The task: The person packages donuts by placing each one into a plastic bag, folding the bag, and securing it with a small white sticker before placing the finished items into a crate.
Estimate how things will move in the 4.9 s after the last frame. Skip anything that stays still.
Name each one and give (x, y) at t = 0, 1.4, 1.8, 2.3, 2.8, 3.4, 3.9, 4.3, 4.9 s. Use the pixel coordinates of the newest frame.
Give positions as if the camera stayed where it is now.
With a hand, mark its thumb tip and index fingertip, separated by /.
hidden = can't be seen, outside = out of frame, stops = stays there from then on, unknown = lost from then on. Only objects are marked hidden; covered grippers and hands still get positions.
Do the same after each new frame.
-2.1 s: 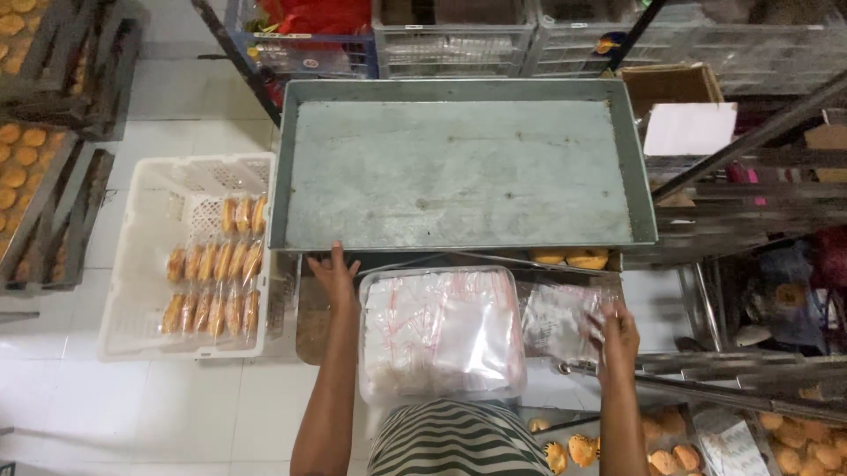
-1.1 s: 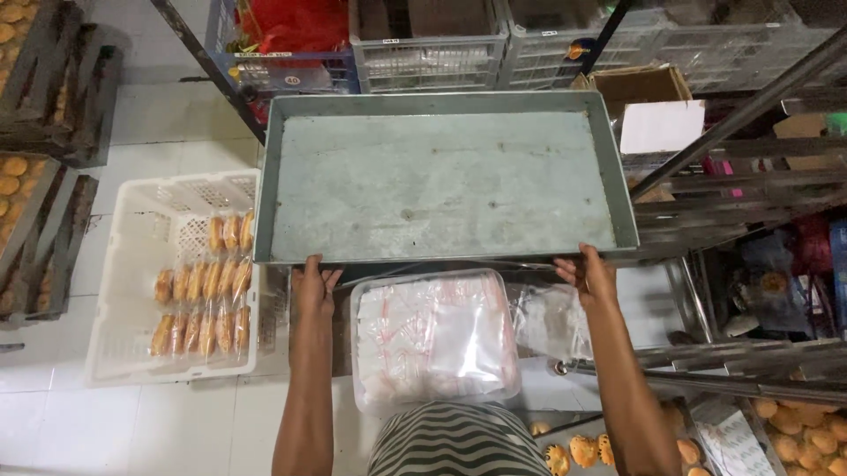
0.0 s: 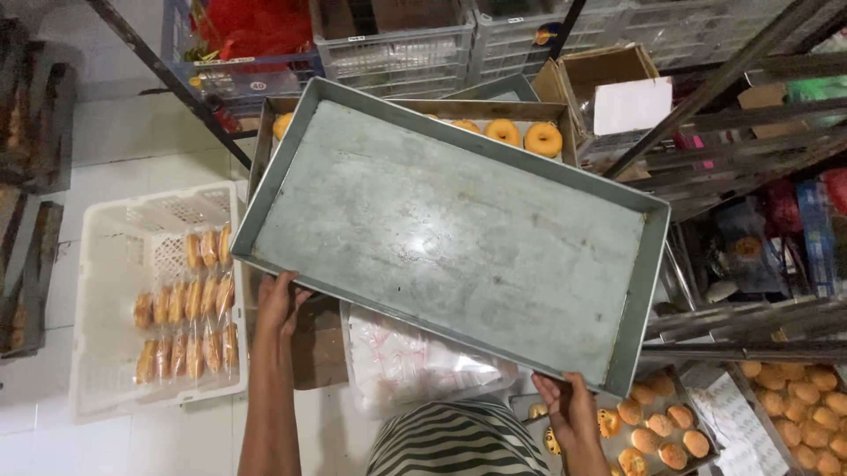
empty gray-green metal tray: (453, 235) (568, 332) (655, 387) outside hidden hidden hidden hidden hidden
small sachet of white powder: hidden hidden hidden hidden hidden hidden hidden (393, 311) (411, 304)
left hand: (292, 274)/(289, 267) (418, 283)/(411, 263) (496, 357)/(496, 330) (562, 465)/(599, 439) (451, 323)/(453, 295) (378, 318)/(382, 303) (385, 332)/(386, 320) (389, 319)/(391, 314) (368, 330)/(377, 337)

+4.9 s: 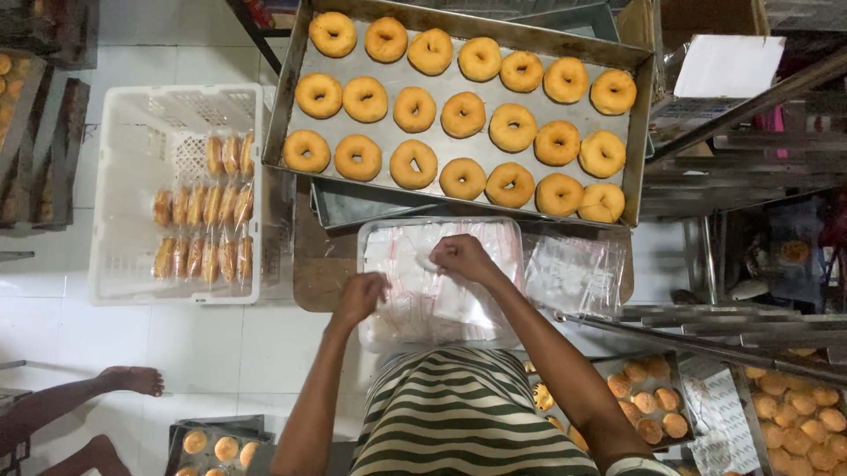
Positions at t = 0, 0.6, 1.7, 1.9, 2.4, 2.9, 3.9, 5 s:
small sachet of white powder: (429, 262) (441, 257) hidden hidden hidden (552, 224) (590, 206) (610, 205)
left hand: (380, 282)/(388, 290) (436, 263)/(437, 258) (486, 237)/(479, 240) (488, 230)/(481, 233) (495, 213)/(491, 214) (540, 224)/(537, 225) (455, 244)/(458, 238) (428, 242)/(426, 239)
right hand: (436, 261)/(433, 259) (445, 265)/(447, 262) (574, 212)/(576, 208) (576, 214)/(580, 212) (577, 293)/(573, 295) (556, 236)/(558, 207) (600, 197)/(601, 195) (542, 254)/(545, 243)

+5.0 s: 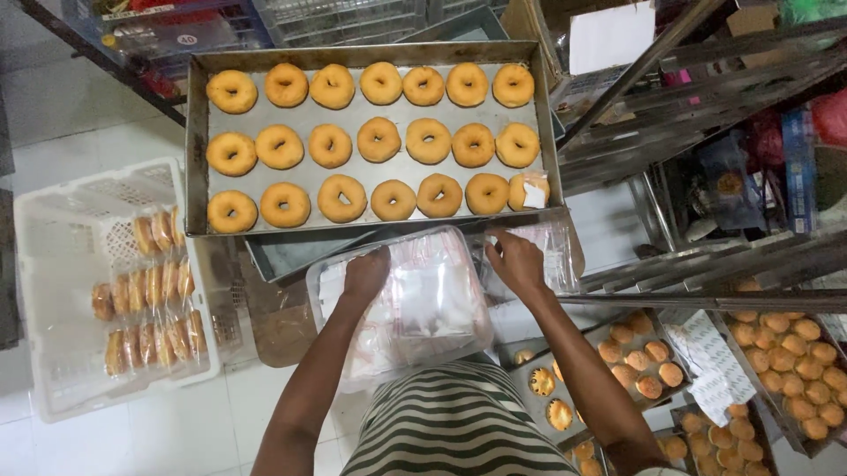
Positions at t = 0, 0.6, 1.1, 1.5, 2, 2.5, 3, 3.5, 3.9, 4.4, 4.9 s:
small sachet of white powder: hidden (367, 264) (393, 254) (411, 248) (457, 224) (520, 141) stops
small sachet of white powder: hidden hidden hidden hidden hidden hidden hidden hidden (372, 283) (384, 262) (388, 254)
left hand: (384, 261)/(382, 259) (375, 261)/(375, 259) (387, 251)/(389, 252) (408, 250)/(405, 253) (431, 230)/(432, 212) (420, 253)/(415, 234) (363, 266)/(365, 254) (386, 287)/(386, 278) (380, 289)/(380, 285) (367, 252)/(367, 251) (378, 249)/(377, 247)
right hand: (489, 248)/(490, 237) (447, 262)/(436, 250) (413, 249)/(413, 249) (421, 245)/(422, 248) (467, 216)/(460, 213) (527, 130)/(521, 131) (522, 118)/(527, 106) (474, 209)/(469, 206) (461, 247)/(454, 241) (398, 271)/(391, 259) (397, 252)/(397, 252)

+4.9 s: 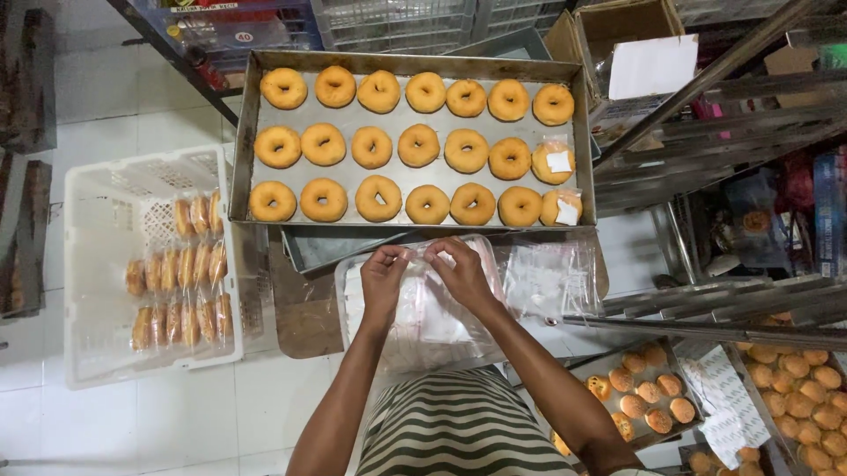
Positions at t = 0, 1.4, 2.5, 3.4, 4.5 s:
small sachet of white powder: (418, 259) (469, 233) (515, 202) stops
small sachet of white powder: hidden hidden hidden (383, 291) (422, 254)
left hand: (408, 253)/(407, 251) (424, 243)/(438, 244) (353, 298)/(355, 294) (398, 292)/(396, 292) (410, 255)/(417, 251)
right hand: (427, 257)/(427, 258) (476, 227)/(473, 223) (513, 197)/(508, 189) (473, 252)/(467, 246) (440, 248)/(443, 213)

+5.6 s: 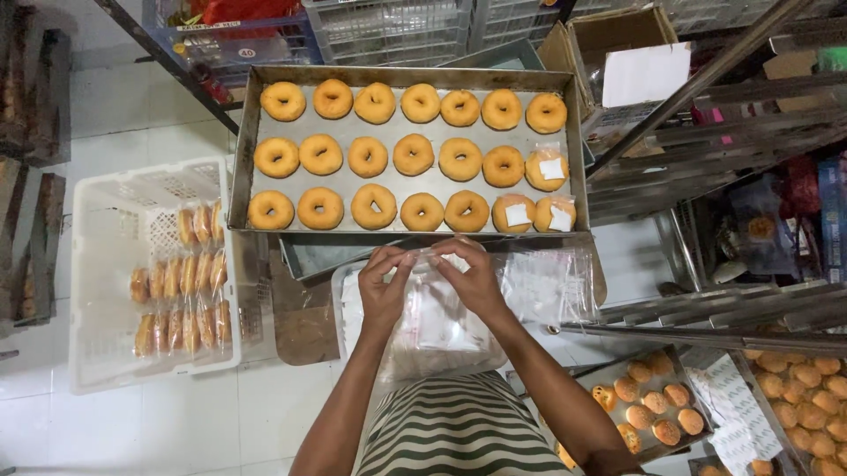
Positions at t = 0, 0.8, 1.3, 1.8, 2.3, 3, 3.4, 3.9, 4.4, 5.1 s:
small sachet of white powder: (423, 259) (421, 254) (429, 256) (438, 253) (439, 252) (467, 245) (507, 181) (504, 172) (507, 166) (505, 163)
left hand: (414, 257)/(420, 255) (412, 254)/(421, 251) (416, 252)/(425, 257) (436, 254)/(434, 252) (437, 256)/(433, 257) (459, 247)/(454, 234) (439, 257)/(431, 238) (415, 272)/(406, 253) (389, 280)/(386, 281) (405, 281)/(397, 279)
right hand: (431, 260)/(429, 255) (442, 258)/(453, 218) (438, 252)/(438, 247) (443, 245)/(441, 250) (447, 246)/(445, 249) (484, 236)/(480, 232) (522, 166)/(516, 158) (512, 156)/(512, 155) (517, 158)/(515, 148) (480, 265)/(470, 253)

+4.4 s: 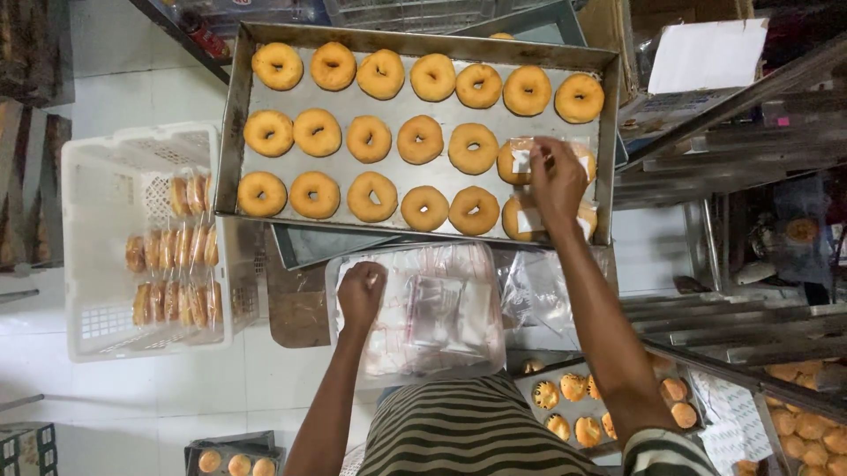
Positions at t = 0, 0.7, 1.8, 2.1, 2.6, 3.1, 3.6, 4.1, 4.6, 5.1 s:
small sachet of white powder: hidden hidden (429, 281) (441, 271) (455, 264) (475, 251) (494, 238) (569, 136) (576, 89) (571, 90)
left hand: (384, 272)/(382, 273) (404, 269)/(395, 266) (420, 272)/(436, 272) (436, 274)/(435, 263) (453, 264)/(450, 262) (469, 252)/(465, 253) (481, 243)/(477, 230) (470, 253)/(462, 233) (443, 251)/(437, 232) (430, 252)/(423, 234)
right hand: (534, 154)/(533, 142) (480, 270)/(471, 256) (443, 285)/(441, 285) (453, 271)/(451, 270) (464, 267)/(464, 262) (489, 252)/(489, 251) (508, 232)/(504, 228) (590, 126)/(589, 121) (595, 74)/(594, 74) (596, 74)/(595, 75)

